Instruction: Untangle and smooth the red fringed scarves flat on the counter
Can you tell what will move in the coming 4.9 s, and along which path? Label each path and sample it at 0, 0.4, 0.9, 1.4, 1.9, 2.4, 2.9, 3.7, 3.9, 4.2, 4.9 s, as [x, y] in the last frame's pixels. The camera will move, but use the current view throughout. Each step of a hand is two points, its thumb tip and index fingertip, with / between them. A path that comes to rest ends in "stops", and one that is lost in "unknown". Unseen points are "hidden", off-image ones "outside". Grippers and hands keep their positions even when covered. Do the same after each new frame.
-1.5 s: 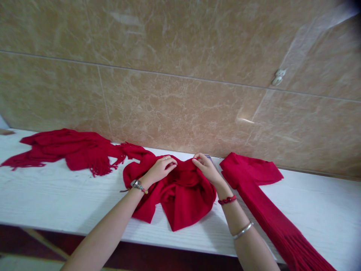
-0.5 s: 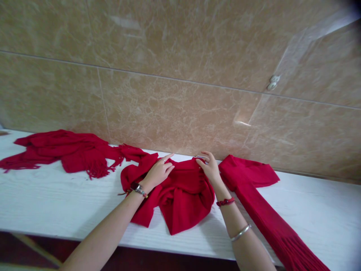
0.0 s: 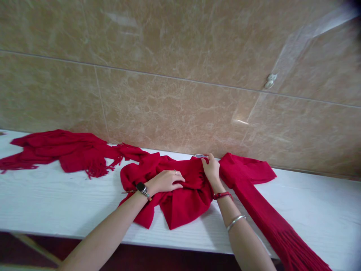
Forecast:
red fringed scarf: [169, 190] [169, 190] [169, 188] [169, 187] [168, 185] [168, 182] [170, 186] [170, 189] stops
left hand: [183, 187]/[186, 182] [180, 176]/[179, 177] [170, 164]/[173, 166] [164, 157]/[166, 158] [151, 149]/[153, 149] [138, 144]/[138, 143] [166, 164]/[168, 160] [170, 163]/[176, 159] [173, 168]/[178, 163] [171, 165]/[175, 166] [169, 161]/[170, 162]
right hand: [204, 158]/[203, 155] [208, 160]/[207, 156] [180, 170]/[178, 168] [179, 175]/[178, 167] [192, 174]/[188, 175] [216, 165]/[209, 161] [197, 164]/[192, 158] [194, 165]/[188, 164] [185, 171]/[175, 169] [183, 171]/[178, 161] [184, 166]/[182, 165]

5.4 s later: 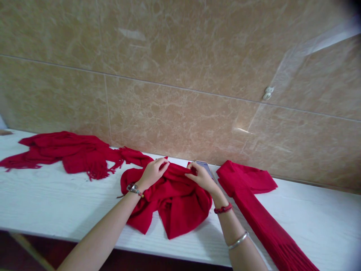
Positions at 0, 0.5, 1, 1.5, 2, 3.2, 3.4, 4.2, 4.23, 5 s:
left hand: [168, 164]/[169, 166] [171, 167]/[171, 169] [172, 170]/[173, 170] [174, 171]/[173, 172] [173, 172]/[174, 173] [171, 173]/[174, 173] [167, 169]/[172, 168] [166, 168]/[171, 165] [167, 168]/[172, 165] [170, 170]/[172, 170]
right hand: [185, 175]/[187, 172] [190, 170]/[187, 168] [190, 171]/[187, 169] [184, 174]/[182, 173] [183, 176]/[180, 169] [179, 177]/[177, 170] [186, 170]/[182, 171] stops

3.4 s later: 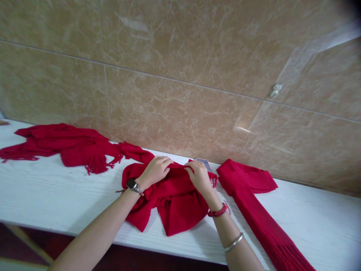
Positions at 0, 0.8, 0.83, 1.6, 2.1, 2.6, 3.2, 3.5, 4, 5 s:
red fringed scarf: [168, 192] [169, 193] [169, 193] [170, 193] [170, 193] [170, 193] [170, 187] [171, 179] [170, 183] [172, 185]
left hand: [167, 166]/[172, 165] [167, 165]/[172, 162] [167, 165]/[172, 161] [170, 166]/[172, 167] [173, 166]/[174, 168] [172, 165]/[173, 164] [178, 150]/[175, 150] [174, 136]/[169, 138] [178, 144]/[179, 146] [180, 150]/[178, 152]
right hand: [187, 167]/[183, 168] [185, 170]/[180, 168] [187, 168]/[182, 167] [187, 167]/[183, 167] [180, 173]/[177, 164] [188, 170]/[186, 161] [197, 147]/[195, 149] [204, 132]/[201, 135] [181, 144]/[175, 140] [183, 146]/[176, 149]

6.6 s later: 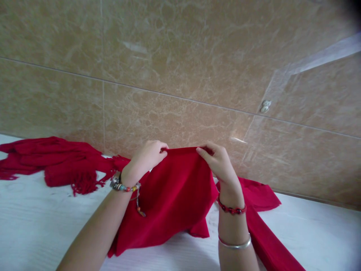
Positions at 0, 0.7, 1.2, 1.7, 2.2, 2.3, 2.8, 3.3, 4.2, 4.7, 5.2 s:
red fringed scarf: [172, 199] [169, 204] [169, 199] [170, 196] [165, 211] [165, 209] [180, 202] [171, 208] [173, 209] [172, 212] [172, 221]
left hand: [163, 152]/[168, 153] [169, 153]/[173, 155] [170, 157]/[172, 162] [166, 144]/[165, 147] [172, 154]/[173, 159] [169, 154]/[171, 157] [162, 146]/[169, 147] [168, 152]/[173, 155] [166, 153]/[169, 152] [162, 158]/[162, 159] [161, 173]/[162, 174]
right hand: [198, 149]/[196, 153] [176, 167]/[172, 158] [199, 144]/[196, 149] [217, 140]/[213, 145] [177, 159]/[174, 154] [180, 156]/[177, 157] [220, 142]/[218, 150] [182, 156]/[179, 157] [182, 154]/[179, 156] [190, 156]/[187, 160] [181, 186]/[177, 173]

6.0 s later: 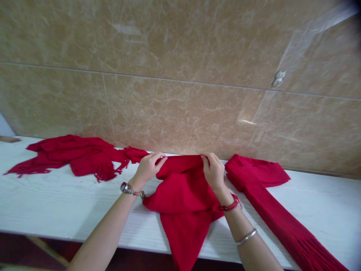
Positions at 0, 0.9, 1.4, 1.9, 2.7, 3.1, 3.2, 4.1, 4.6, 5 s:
left hand: [165, 158]/[166, 158] [162, 160]/[165, 161] [158, 152]/[158, 155] [171, 163]/[170, 166] [168, 164]/[167, 167] [166, 160]/[165, 164] [171, 163]/[170, 167] [176, 172]/[173, 171] [148, 159]/[154, 154] [168, 166]/[172, 166]
right hand: [202, 157]/[197, 158] [202, 157]/[199, 161] [217, 151]/[214, 154] [178, 175]/[172, 164] [206, 158]/[201, 159] [193, 165]/[190, 157] [183, 170]/[180, 160] [183, 168]/[180, 170] [210, 154]/[207, 155] [181, 174]/[174, 163]

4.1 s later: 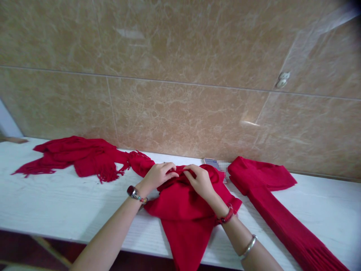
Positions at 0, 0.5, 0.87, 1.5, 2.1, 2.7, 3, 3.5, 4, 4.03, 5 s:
red fringed scarf: [188, 206] [188, 203] [188, 207] [187, 204] [188, 204] [186, 203] [186, 204] [184, 201] [185, 205] [186, 204] [184, 201]
left hand: [178, 174]/[175, 173] [151, 161]/[157, 156] [170, 168]/[174, 168] [165, 165]/[168, 163] [153, 163]/[160, 158] [167, 166]/[171, 166] [175, 163]/[175, 168] [159, 152]/[160, 158] [162, 159]/[164, 151] [167, 162]/[169, 153] [148, 150]/[150, 157]
right hand: [186, 171]/[182, 172] [213, 156]/[209, 158] [183, 176]/[177, 165] [200, 164]/[195, 162] [217, 158]/[214, 155] [194, 169]/[190, 169] [185, 173]/[183, 164] [201, 165]/[197, 164] [194, 167]/[188, 166] [193, 168]/[187, 166] [208, 169]/[203, 167]

